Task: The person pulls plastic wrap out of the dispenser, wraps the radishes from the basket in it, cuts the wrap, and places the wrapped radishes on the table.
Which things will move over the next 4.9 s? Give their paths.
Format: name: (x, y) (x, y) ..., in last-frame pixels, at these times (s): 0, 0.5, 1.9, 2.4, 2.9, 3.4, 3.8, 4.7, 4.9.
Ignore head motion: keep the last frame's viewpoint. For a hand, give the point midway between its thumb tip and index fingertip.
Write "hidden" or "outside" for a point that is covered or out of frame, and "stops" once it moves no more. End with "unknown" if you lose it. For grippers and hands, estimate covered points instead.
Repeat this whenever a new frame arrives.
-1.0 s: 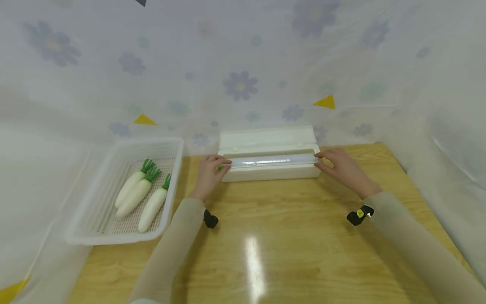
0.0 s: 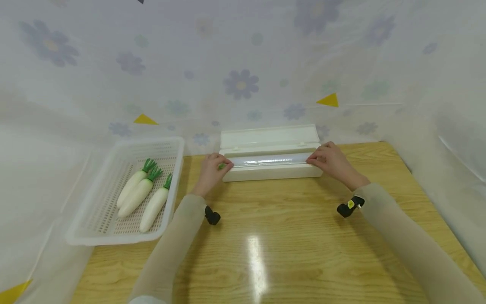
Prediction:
clear plastic wrap: (270, 161) (269, 161) (271, 160) (271, 160) (271, 157) (271, 154) (271, 154) stops
left hand: (235, 165) (234, 161) (234, 158) (234, 159) (233, 155) (232, 151) (231, 150) (226, 143) (225, 142)
right hand: (310, 163) (309, 161) (312, 157) (313, 159) (315, 152) (315, 145) (314, 146) (319, 136) (320, 133)

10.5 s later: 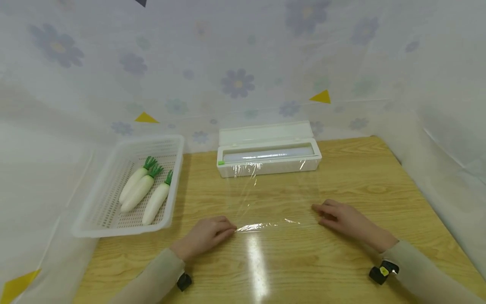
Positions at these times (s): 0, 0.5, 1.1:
left hand: (238, 230) (238, 230) (229, 217)

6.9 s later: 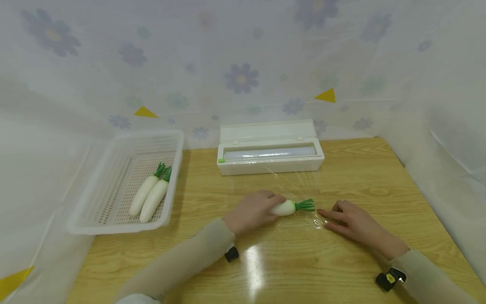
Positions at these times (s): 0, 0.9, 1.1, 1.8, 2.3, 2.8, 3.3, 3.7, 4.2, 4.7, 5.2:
white radish with green top: (281, 209) (279, 209) (279, 209) (276, 208) (276, 208) (276, 208) (275, 201) (275, 201) (276, 201) (275, 200) (274, 197)
left hand: (285, 209) (280, 209) (278, 207) (252, 232) (252, 230) (250, 213) (245, 201) (248, 197) (272, 207) (270, 203) (269, 199)
right hand: (325, 219) (326, 220) (325, 225) (329, 222) (327, 214) (326, 208) (324, 202) (322, 201) (301, 195) (286, 203) (286, 198)

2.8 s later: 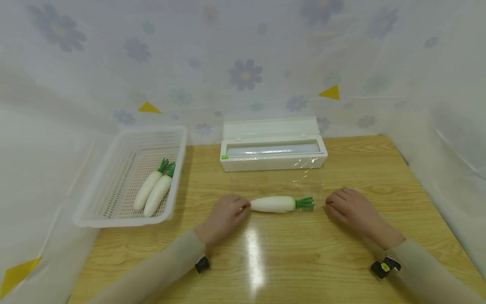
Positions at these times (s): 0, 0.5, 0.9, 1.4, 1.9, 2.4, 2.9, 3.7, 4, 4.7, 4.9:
clear plastic wrap: (278, 188) (278, 186) (277, 186) (276, 186) (276, 186) (274, 184) (274, 181) (275, 179) (275, 178) stops
white radish with green top: (279, 204) (278, 198) (278, 198) (278, 198) (278, 196) (276, 194) (276, 190) (276, 185) (276, 183) (274, 178) (274, 177)
left hand: (252, 209) (248, 198) (250, 193) (274, 204) (273, 200) (272, 196) (272, 191) (268, 186) (268, 183) (268, 179) (267, 178)
right hand: (329, 206) (327, 199) (325, 198) (303, 192) (288, 200) (288, 195) (287, 192) (289, 186) (289, 184) (286, 182) (286, 181)

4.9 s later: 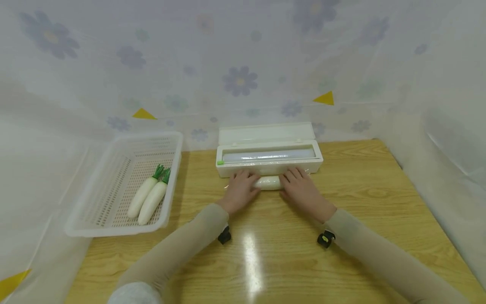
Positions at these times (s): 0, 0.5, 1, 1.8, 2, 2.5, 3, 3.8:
clear plastic wrap: (270, 180) (268, 180) (265, 181) (257, 184) stops
white radish with green top: (270, 182) (268, 183) (263, 184) (257, 187) stops
green cutter slider: (220, 163) (220, 163) (220, 163) (220, 163) (220, 163) (220, 163) (221, 161) (231, 162)
left hand: (263, 183) (262, 182) (260, 179) (226, 159) (227, 161) stops
right hand: (283, 185) (283, 183) (282, 180) (258, 167) (247, 164) (227, 163) (221, 163) (233, 163)

